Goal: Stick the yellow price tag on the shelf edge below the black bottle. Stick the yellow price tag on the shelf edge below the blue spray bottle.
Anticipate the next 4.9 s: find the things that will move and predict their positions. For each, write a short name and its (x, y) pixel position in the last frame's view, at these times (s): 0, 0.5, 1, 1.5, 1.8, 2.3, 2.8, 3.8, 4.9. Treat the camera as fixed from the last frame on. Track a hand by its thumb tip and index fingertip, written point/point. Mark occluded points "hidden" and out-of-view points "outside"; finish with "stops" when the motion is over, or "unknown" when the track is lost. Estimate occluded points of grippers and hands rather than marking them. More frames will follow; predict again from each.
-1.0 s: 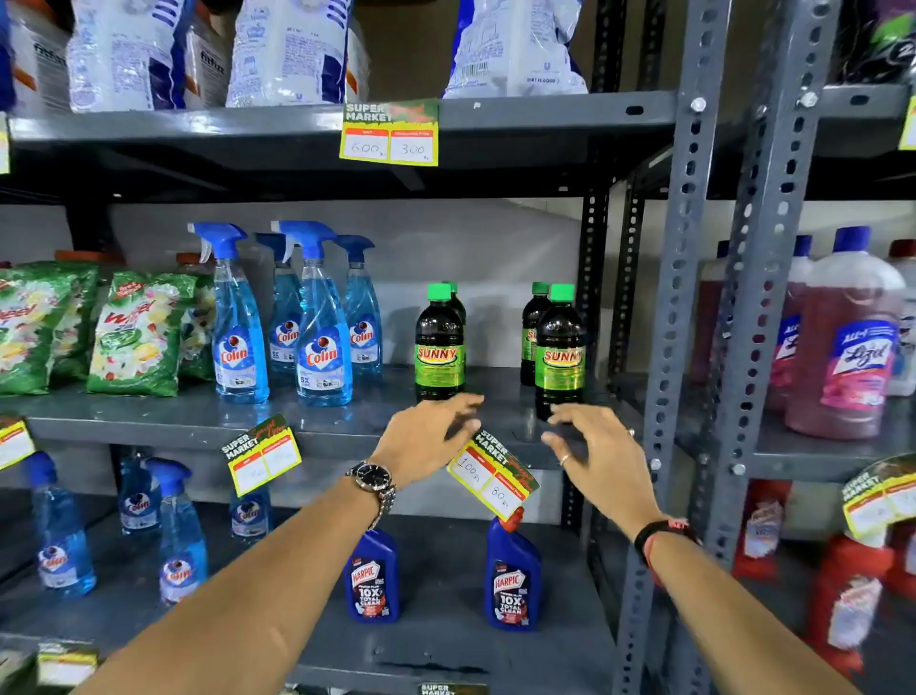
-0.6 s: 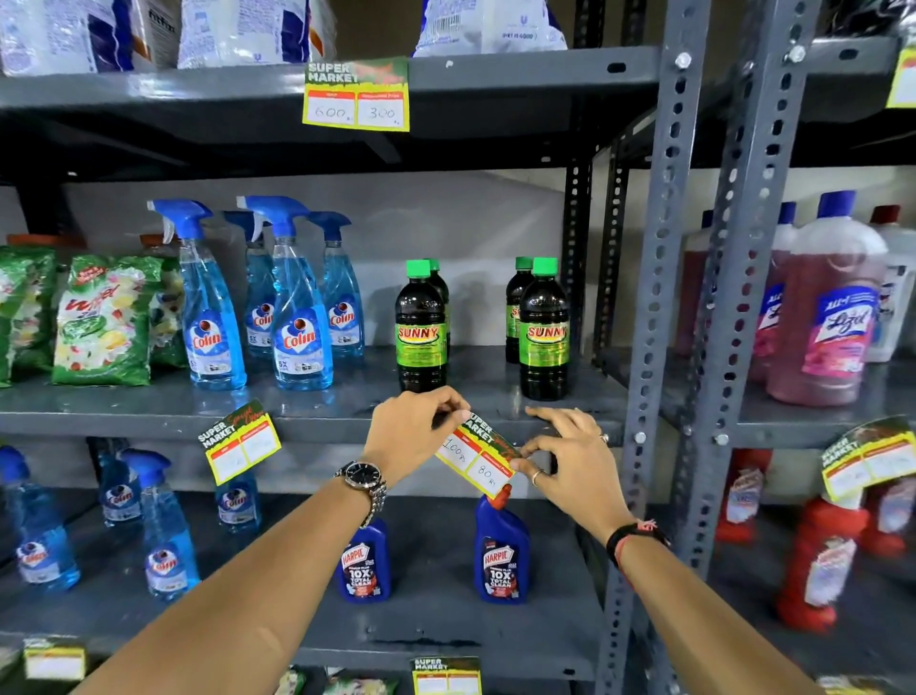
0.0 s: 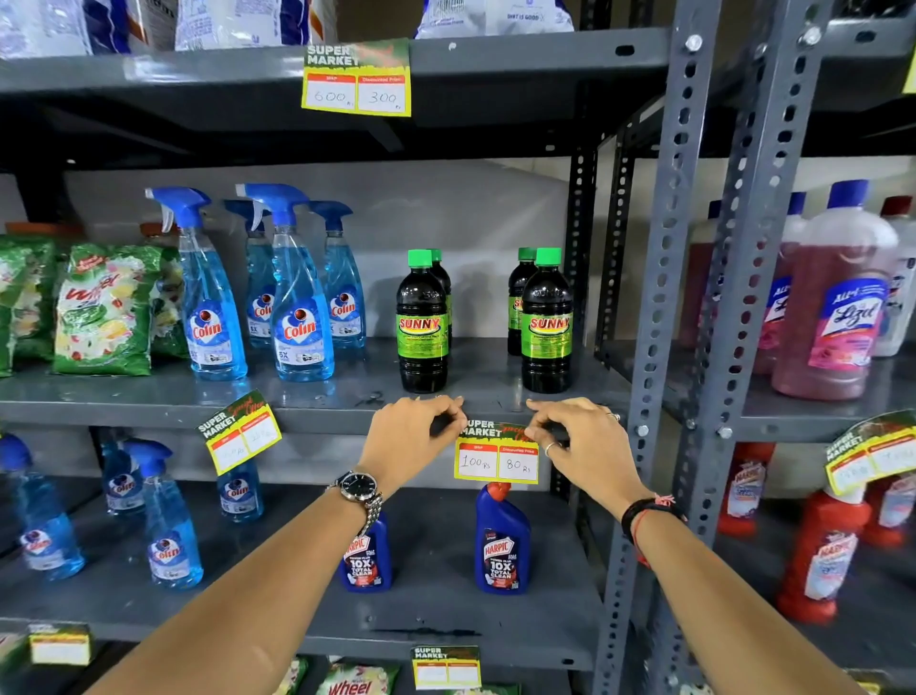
yellow price tag: (240, 433) (240, 433) (240, 433) (240, 433) (240, 433) (240, 433) (234, 433) (216, 438) (222, 436)
left hand: (462, 419)/(459, 420) (461, 415)/(460, 415) (482, 411)/(452, 406) (444, 428)/(441, 416) (291, 403)/(290, 396) (179, 441)/(177, 441) (189, 419)/(188, 429) (179, 415)/(171, 419) (194, 411)/(168, 407)
right hand: (533, 430)/(531, 431) (534, 422)/(532, 422) (503, 420)/(534, 397) (550, 420)/(538, 402) (535, 401)/(520, 381) (280, 410)/(286, 393) (251, 394)/(261, 387) (252, 418)/(251, 416) (272, 412)/(273, 384)

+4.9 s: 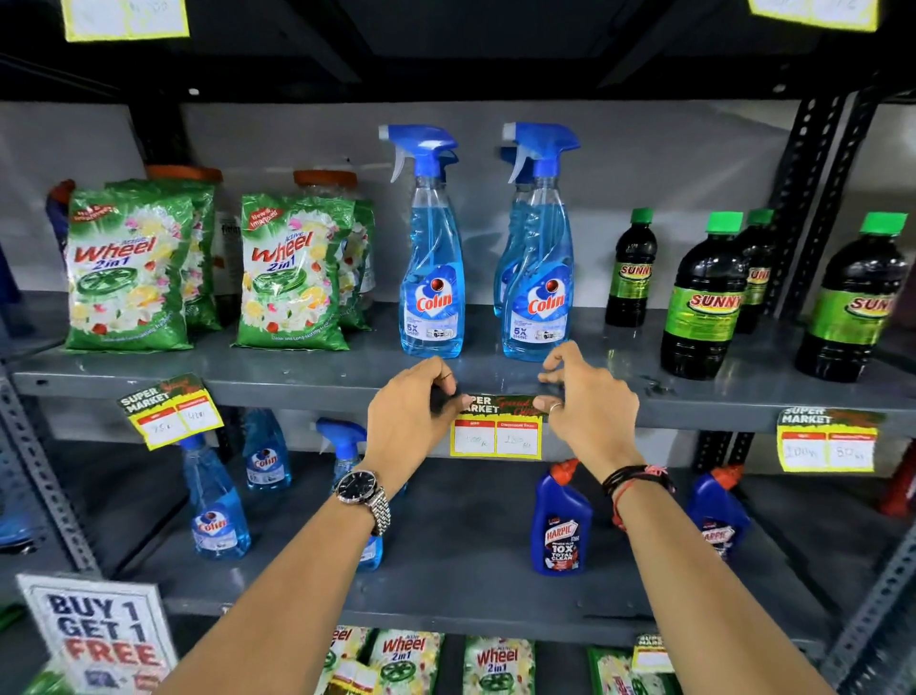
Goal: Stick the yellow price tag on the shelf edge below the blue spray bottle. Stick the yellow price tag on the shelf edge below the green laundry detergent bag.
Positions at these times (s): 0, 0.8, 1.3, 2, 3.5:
left hand: (462, 398)/(444, 394) (94, 415)/(95, 409) (107, 401)/(113, 401) (111, 389)/(115, 393) (133, 381)/(129, 359)
right hand: (549, 400)/(551, 369) (215, 395)/(239, 370) (188, 377)/(194, 378) (209, 394)/(187, 392) (154, 383)/(205, 361)

